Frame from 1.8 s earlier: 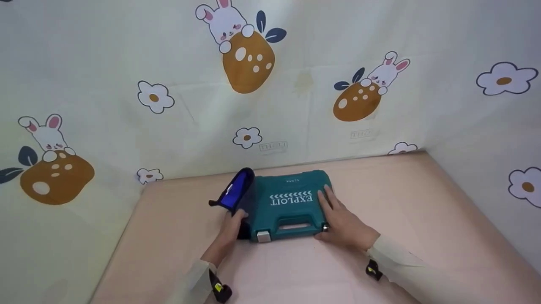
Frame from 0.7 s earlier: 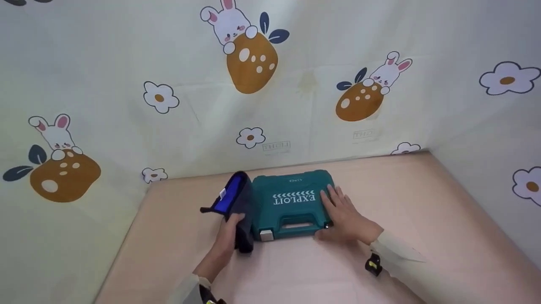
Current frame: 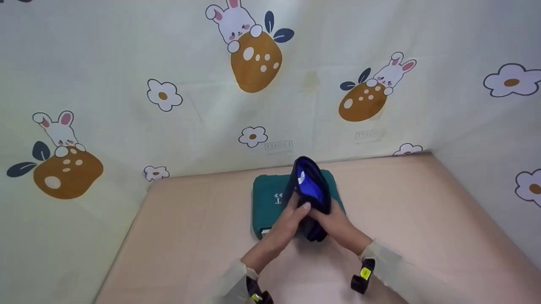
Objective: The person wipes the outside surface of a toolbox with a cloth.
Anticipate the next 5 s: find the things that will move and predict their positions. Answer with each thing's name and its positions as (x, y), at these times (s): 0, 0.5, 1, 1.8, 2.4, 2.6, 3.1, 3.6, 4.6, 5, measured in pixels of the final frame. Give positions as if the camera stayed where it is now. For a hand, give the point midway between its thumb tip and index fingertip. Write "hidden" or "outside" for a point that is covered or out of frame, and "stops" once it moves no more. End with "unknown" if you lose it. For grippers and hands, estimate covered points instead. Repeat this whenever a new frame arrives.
teal plastic toolbox: (296, 203) (296, 203) (296, 203) (295, 203) (289, 193) (288, 187) (289, 190) (292, 210) stops
folded gray and blue cloth: (309, 196) (338, 187) (347, 185) (351, 173) (369, 164) (370, 166) (372, 170) (370, 176) (362, 179) (345, 170)
left hand: (303, 197) (310, 223) (307, 233) (302, 224) (293, 176) (295, 166) (289, 167) (287, 188) (269, 194) (261, 228)
right hand: (303, 200) (339, 189) (351, 187) (356, 175) (370, 167) (371, 168) (372, 172) (371, 179) (364, 181) (346, 174)

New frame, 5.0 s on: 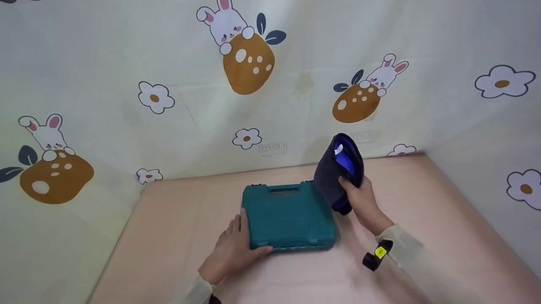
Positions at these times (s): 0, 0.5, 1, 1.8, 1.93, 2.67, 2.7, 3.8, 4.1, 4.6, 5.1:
folded gray and blue cloth: (339, 171) (306, 167) (266, 194) (267, 194) (266, 194) (267, 194) (266, 194) (288, 195) (299, 192) (310, 185) (311, 185)
right hand: (340, 175) (305, 168) (260, 194) (257, 201) (258, 201) (258, 201) (258, 201) (286, 201) (296, 197) (308, 190) (310, 190)

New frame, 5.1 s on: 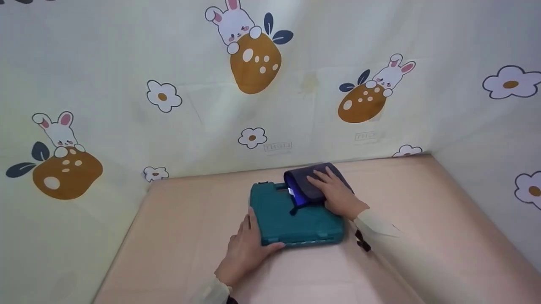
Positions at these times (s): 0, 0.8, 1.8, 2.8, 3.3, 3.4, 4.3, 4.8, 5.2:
folded gray and blue cloth: (316, 184) (316, 193) (281, 203) (272, 215) (277, 222) (279, 224) (299, 228) (305, 226) (310, 226)
right hand: (314, 190) (313, 201) (275, 213) (270, 228) (282, 233) (285, 233) (312, 231) (317, 231) (313, 234)

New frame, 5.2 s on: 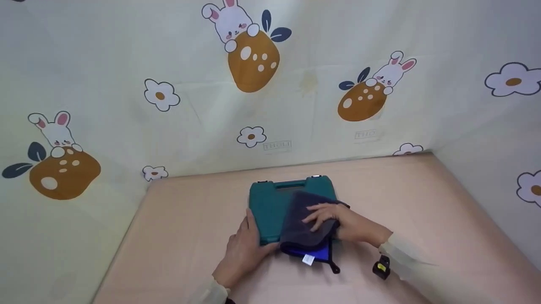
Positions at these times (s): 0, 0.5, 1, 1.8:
folded gray and blue cloth: (309, 225) (319, 221) (327, 204) (368, 198)
right hand: (312, 234) (325, 227) (340, 210) (367, 203)

